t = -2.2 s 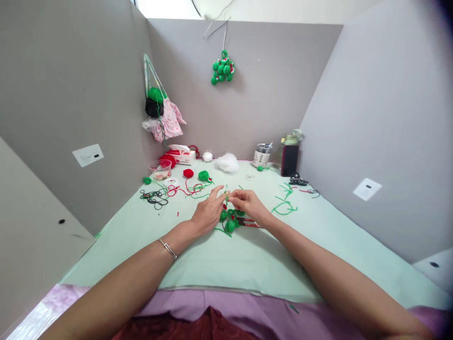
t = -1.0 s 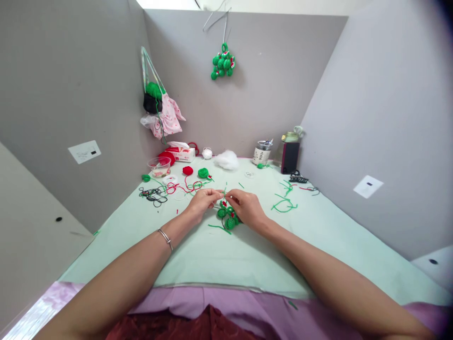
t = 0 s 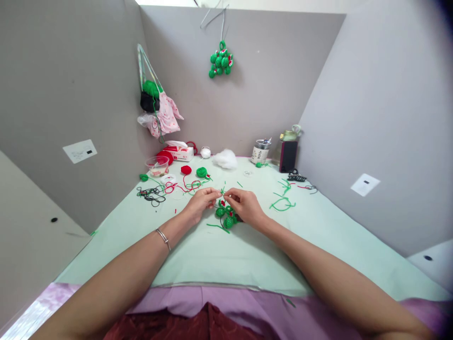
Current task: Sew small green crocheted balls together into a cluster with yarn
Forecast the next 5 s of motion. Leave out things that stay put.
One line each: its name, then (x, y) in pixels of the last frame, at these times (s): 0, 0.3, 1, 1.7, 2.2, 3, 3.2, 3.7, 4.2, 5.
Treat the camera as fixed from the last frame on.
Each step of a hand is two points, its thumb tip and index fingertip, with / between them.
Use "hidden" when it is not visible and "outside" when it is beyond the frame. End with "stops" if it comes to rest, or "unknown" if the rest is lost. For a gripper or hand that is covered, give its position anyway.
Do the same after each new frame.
green crocheted ball cluster: (226, 213) (228, 215) (228, 214) (229, 214) (229, 214) (229, 213) (229, 214) (230, 214) (229, 214) (227, 200)
sewing needle with green yarn: (224, 194) (227, 193) (226, 191) (242, 180) (238, 182) (233, 186) (234, 186) hidden hidden hidden
left hand: (223, 195)/(219, 197) (223, 199)/(218, 201) (220, 185)/(222, 186) (230, 197)/(232, 199) (234, 196)/(234, 201) (234, 201)/(229, 204) (235, 202)/(229, 202) (229, 189)/(226, 197) (231, 192)/(228, 196) (226, 193)/(224, 196)
right hand: (226, 198)/(224, 201) (230, 194)/(229, 198) (229, 192)/(229, 197) (241, 178)/(243, 182) (231, 189)/(233, 193) (234, 185)/(236, 189) (236, 182)/(239, 187) (235, 184)/(237, 190) (241, 178)/(244, 186) (232, 202)/(227, 204)

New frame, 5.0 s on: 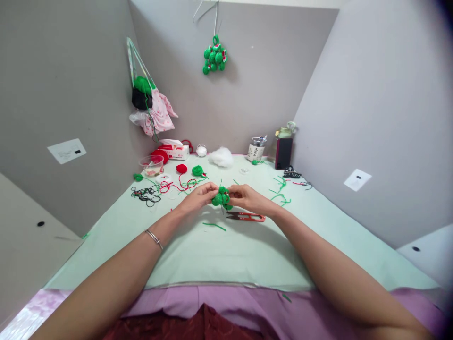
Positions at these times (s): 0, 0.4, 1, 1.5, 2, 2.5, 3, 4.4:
right hand: (227, 200)/(223, 202) (231, 189)/(229, 190) (233, 184)/(229, 185) (233, 182)/(233, 183) (229, 185)/(231, 185) (226, 187)/(227, 189) stops

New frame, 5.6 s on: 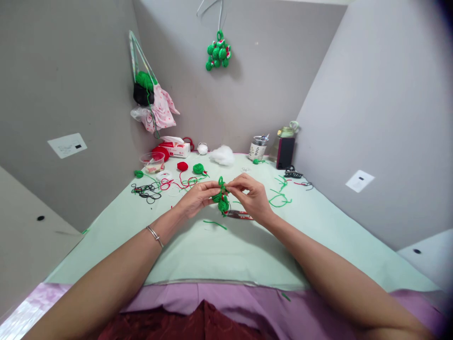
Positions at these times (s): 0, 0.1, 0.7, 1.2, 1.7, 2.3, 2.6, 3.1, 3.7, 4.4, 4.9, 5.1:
green crocheted ball cluster: (222, 198) (222, 198) (222, 199) (218, 202) (216, 208) (218, 211) (219, 207) (222, 216) (219, 212) (213, 194) (217, 196) (216, 197)
left hand: (224, 190)/(226, 188) (224, 191)/(225, 188) (223, 189)/(219, 187) (226, 193)/(225, 190) (226, 206)/(221, 198) (230, 214)/(222, 200) (228, 196)/(223, 201) (230, 203)/(228, 208) (225, 204)/(227, 199) (222, 191)/(217, 189) (220, 187)/(217, 192) (222, 194)/(215, 187)
right hand: (227, 188)/(225, 189) (227, 188)/(224, 189) (228, 187)/(228, 192) (227, 186)/(219, 185) (223, 199)/(218, 200) (223, 207)/(224, 211) (225, 191)/(225, 193) (234, 181)/(235, 183) (238, 177)/(239, 180) (237, 180)/(234, 175) stops

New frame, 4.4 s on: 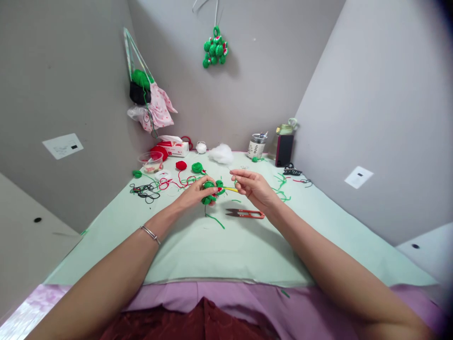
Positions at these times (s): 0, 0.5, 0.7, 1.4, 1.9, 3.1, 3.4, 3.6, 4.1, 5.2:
green crocheted ball cluster: (212, 193) (215, 195) (215, 195) (219, 201) (218, 195) (216, 193) (216, 194) (217, 194) (218, 195) (224, 190)
left hand: (221, 190)/(215, 188) (219, 186)/(215, 191) (220, 193)/(214, 185) (224, 194)/(216, 191) (219, 185)/(213, 184) (214, 181)/(211, 181) (214, 181)/(211, 182) (214, 181)/(211, 181) (216, 182)/(212, 184) (205, 179)/(207, 176)
right hand: (235, 178)/(232, 173) (234, 179)/(231, 175) (232, 179)/(231, 176) (222, 190)/(225, 191) (225, 185)/(229, 186) (225, 188)/(223, 188) (224, 191)/(220, 191) (225, 190)/(221, 191) (225, 191)/(221, 191) (228, 183)/(229, 185)

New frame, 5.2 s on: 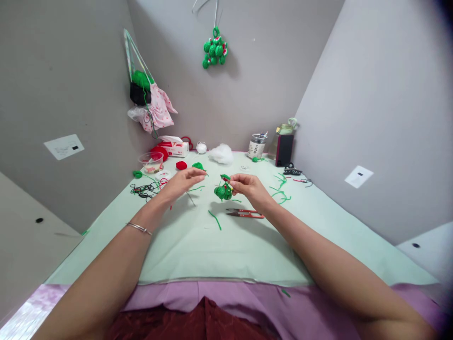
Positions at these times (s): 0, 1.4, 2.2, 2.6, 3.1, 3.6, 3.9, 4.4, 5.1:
green crocheted ball cluster: (224, 190) (217, 213) (216, 205) (214, 193) (216, 195) (219, 195) (219, 195) (216, 194) (216, 209)
left hand: (205, 179)/(206, 176) (227, 197)/(223, 199) (221, 189)/(217, 190) (215, 183)/(215, 180) (217, 184)/(215, 180) (221, 186)/(216, 185) (218, 183)/(216, 181) (218, 183)/(217, 179) (228, 195)/(224, 198)
right hand: (228, 183)/(229, 185) (222, 193)/(222, 197) (232, 175)/(234, 178) (227, 182)/(226, 184) (225, 190)/(223, 192) (224, 190)/(222, 192) (223, 188)/(222, 190) (221, 190)/(219, 188) (226, 187)/(226, 191)

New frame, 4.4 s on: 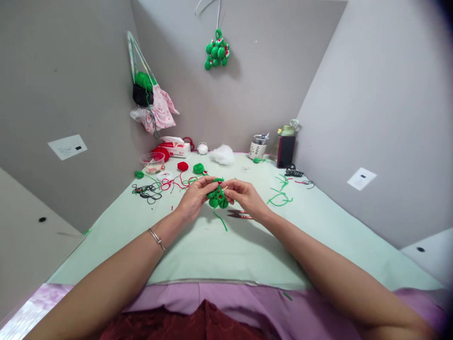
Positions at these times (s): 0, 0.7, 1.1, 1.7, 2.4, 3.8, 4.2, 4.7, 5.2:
green crocheted ball cluster: (218, 195) (218, 211) (218, 210) (219, 214) (215, 206) (210, 198) (211, 201) stops
sewing needle with green yarn: hidden (226, 189) (226, 189) (238, 178) (238, 178) (225, 190) (224, 190) (226, 189) hidden
left hand: (220, 184)/(219, 180) (230, 196)/(226, 199) (230, 195)/(225, 200) (231, 201)/(226, 204) (227, 194)/(224, 197) (220, 189)/(218, 187) (221, 193)/(220, 190) (221, 190)/(222, 189) (224, 188)/(220, 187)
right hand: (223, 191)/(221, 189) (228, 189)/(228, 192) (228, 187)/(229, 190) (237, 176)/(242, 180) (240, 172)/(243, 173) (228, 191)/(224, 195) (225, 192)/(224, 196) (228, 191)/(224, 194) (226, 193)/(222, 190)

